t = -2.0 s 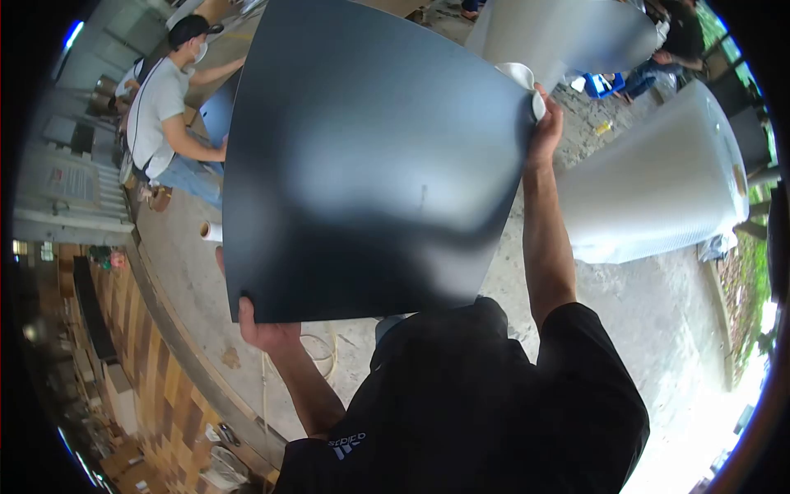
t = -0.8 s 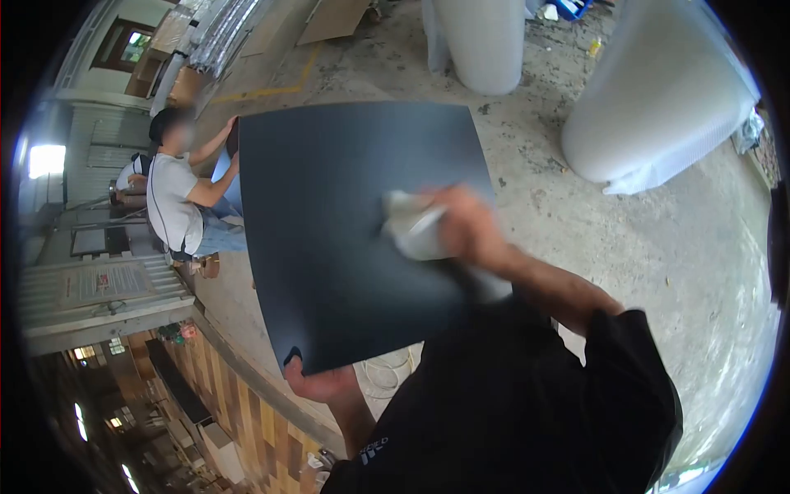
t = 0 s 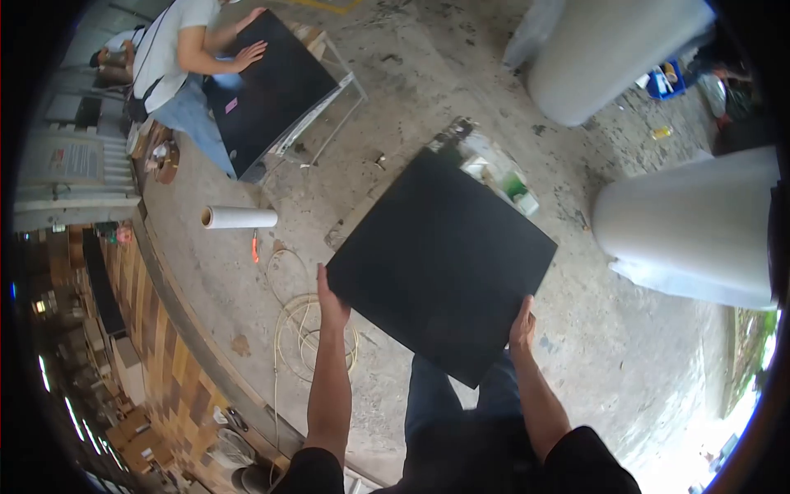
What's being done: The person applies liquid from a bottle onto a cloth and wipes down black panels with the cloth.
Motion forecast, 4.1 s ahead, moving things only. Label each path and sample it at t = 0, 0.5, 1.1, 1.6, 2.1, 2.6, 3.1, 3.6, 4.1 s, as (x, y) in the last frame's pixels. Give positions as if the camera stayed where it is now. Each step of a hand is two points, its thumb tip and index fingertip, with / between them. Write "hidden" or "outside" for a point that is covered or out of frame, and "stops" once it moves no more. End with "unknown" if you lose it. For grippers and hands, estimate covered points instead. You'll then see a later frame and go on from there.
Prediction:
black square panel: (442, 262) (416, 230) (409, 239) (432, 234) stops
white cloth: hidden hidden hidden hidden (434, 366) (417, 323) (496, 313) (520, 371) (506, 386)
green bottle with yellow label: hidden hidden (377, 265) (377, 265) (338, 294) (341, 362) (410, 401) (450, 440) (432, 447)
left hand: (317, 268)/(344, 258) (332, 232)/(315, 226) (321, 247)/(310, 242) (382, 273)/(365, 255) (346, 296)/(335, 284) (361, 370)/(338, 344) (432, 410)/(408, 378) (483, 452)/(445, 412) (457, 460)/(422, 434)
right hand: (531, 296)/(510, 310) (509, 273)/(496, 282) (501, 278)/(518, 271) (486, 377)/(500, 374) (443, 381)/(444, 374) (435, 329)/(443, 311) (519, 314)/(496, 299) (556, 372)/(508, 348) (534, 385)/(486, 370)

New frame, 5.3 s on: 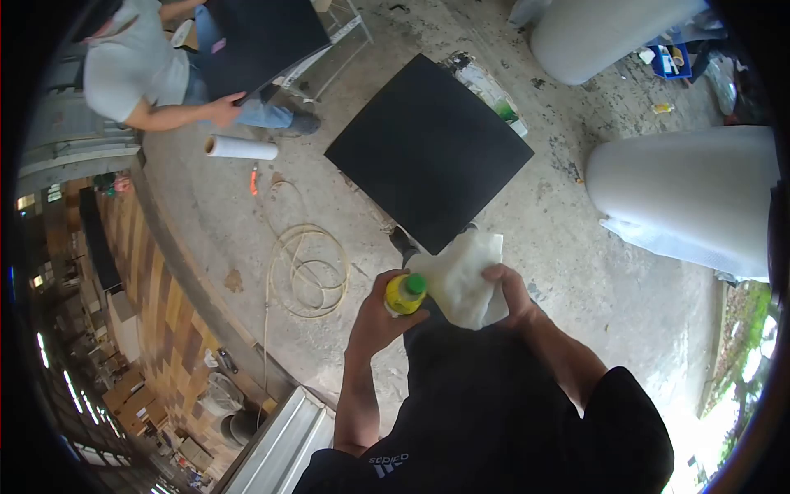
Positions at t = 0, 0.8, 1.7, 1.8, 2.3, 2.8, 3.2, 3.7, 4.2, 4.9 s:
white cloth: (462, 279) (395, 293) (417, 283) (436, 273) (460, 197) (456, 192) (438, 128) (405, 175) (403, 126) (409, 123)
green bottle with yellow label: (404, 295) (347, 278) (375, 305) (376, 292) (380, 252) (395, 249) (398, 245) (390, 247) (360, 217) hidden
left hand: (427, 317)/(405, 275) (357, 292)/(353, 256) (379, 314)/(385, 290) (380, 303)/(384, 277) (388, 262)/(383, 237) (394, 255)/(395, 230) (400, 247)/(400, 227) (395, 256)/(395, 231) (367, 220)/(353, 213) (370, 227)/(348, 222)
right hand: (487, 271)/(457, 267) (422, 299)/(408, 285) (447, 295)/(436, 274) (468, 281)/(456, 260) (455, 232)/(464, 213) (434, 222)/(447, 205) (417, 164)/(429, 139) (412, 204)/(399, 178) (403, 157)/(411, 129) (408, 152)/(418, 124)

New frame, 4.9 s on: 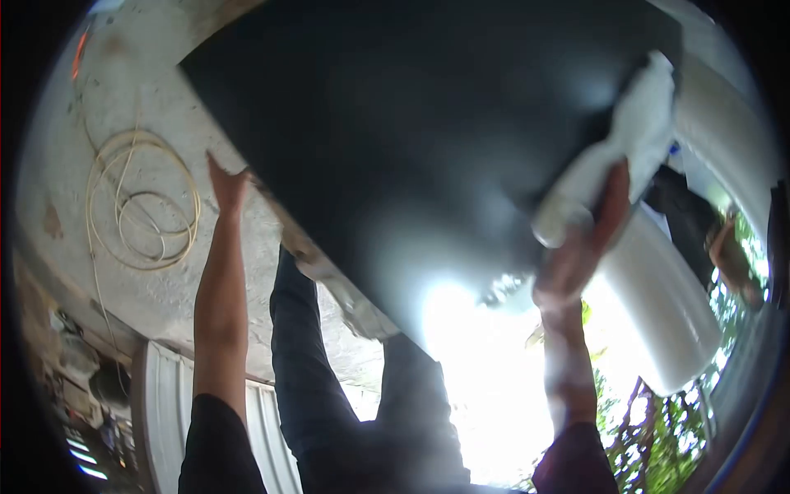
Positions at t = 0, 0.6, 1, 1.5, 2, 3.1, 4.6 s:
black square panel: (457, 130) (515, 161) (513, 171) (505, 166) (505, 160) (514, 148) (545, 167)
white cloth: (617, 148) (493, 269) (561, 269) (495, 299) (530, 295) (619, 255) (620, 58)
left hand: (249, 164)/(209, 148) (436, 283)/(296, 207) (473, 283)/(320, 209) (471, 281)/(314, 208) (468, 286)/(333, 216) (463, 285)/(310, 202) (443, 277)/(293, 198)
right hand: (567, 231)/(621, 168) (416, 325)/(441, 294) (514, 285)/(553, 250) (434, 337)/(488, 297) (504, 309)/(539, 285) (598, 261)/(627, 236) (547, 120)/(584, 6)

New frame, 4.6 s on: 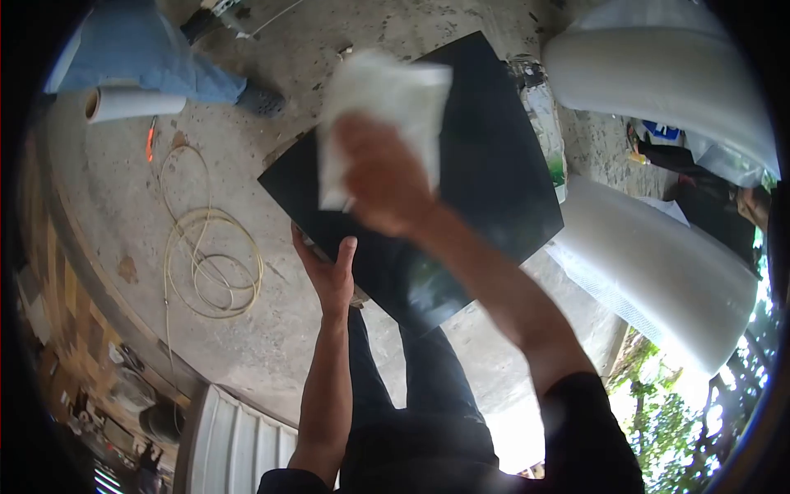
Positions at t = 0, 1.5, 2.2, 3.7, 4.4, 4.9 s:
black square panel: (438, 185) (428, 196) (410, 219) (412, 193) (412, 225) (426, 217)
white cloth: (383, 123) (395, 175) (289, 182) (388, 221) (406, 282) (431, 278)
left hand: (351, 236)/(300, 216) (333, 240)/(296, 220) (318, 249)/(296, 226) (315, 252)/(300, 224) (316, 250)/(295, 219) (321, 246)/(293, 216)
right hand: (361, 165)/(349, 123) (373, 221)/(364, 184) (291, 208)/(262, 181) (367, 279)/(359, 237) (397, 336)/(381, 314) (399, 329)/(400, 299)

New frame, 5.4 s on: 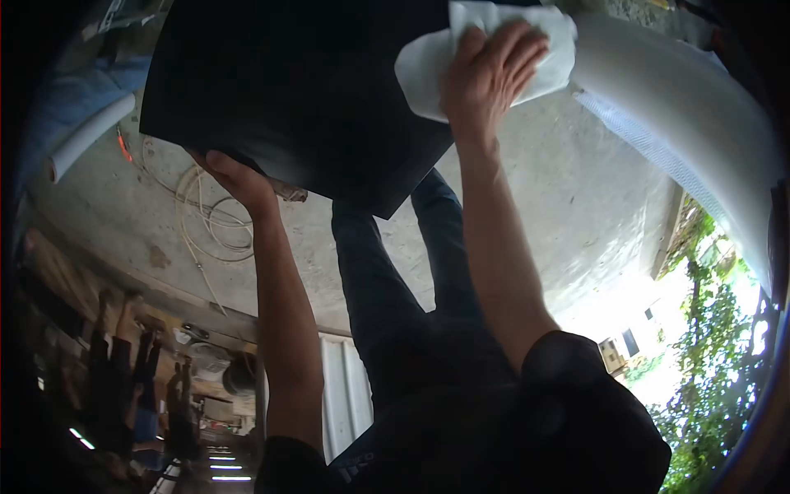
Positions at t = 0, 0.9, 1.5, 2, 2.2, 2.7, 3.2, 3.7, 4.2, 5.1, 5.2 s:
black square panel: (321, 74) (330, 46) (302, 27) (224, 40) (102, 132) outside outside outside outside outside outside
white cloth: (488, 59) (369, 207) (467, 75) (518, 218) (564, 421) outside outside hidden outside outside outside
left hand: (210, 151)/(188, 128) (214, 149)/(198, 139) (203, 153)/(182, 146) (215, 222)/(260, 150) (220, 239)/(250, 155) (188, 442)/(179, 377) (215, 441)/(191, 394) (192, 442)/(174, 384) (175, 443)/(167, 372) (181, 488)/(180, 430) outside/(185, 466)
right hand: (475, 34)/(528, 24) (388, 192)/(409, 179) (487, 49)/(484, 54) (595, 239)/(613, 143) (602, 481)/(680, 365) unknown

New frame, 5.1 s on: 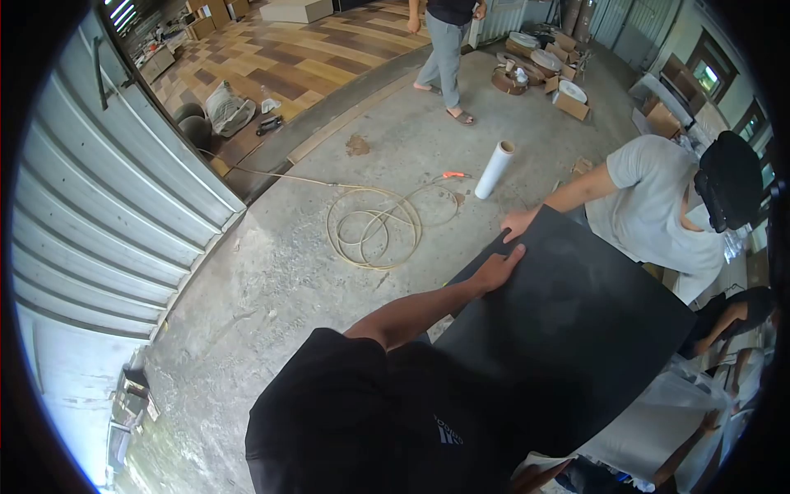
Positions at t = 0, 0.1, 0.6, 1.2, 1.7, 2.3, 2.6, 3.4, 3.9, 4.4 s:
black square panel: (568, 340) (572, 344) (607, 402) (498, 407) (557, 428) (568, 453) (546, 447) (586, 426) (584, 419) (581, 415)
white cloth: (543, 464) (578, 454) outside outside outside outside (625, 481) outside outside (572, 449)
left hand: (519, 244)/(515, 270) (533, 248)/(527, 273) (518, 249)/(509, 250) (550, 272)/(530, 257) (606, 431)/(603, 374) (619, 434)/(606, 385) (573, 422)/(571, 389) (569, 461)/(589, 421) (567, 446)/(588, 408) (577, 425)/(587, 413)
right hand: (563, 445)/(594, 432) (585, 443)/(618, 432) outside/(677, 483) unknown

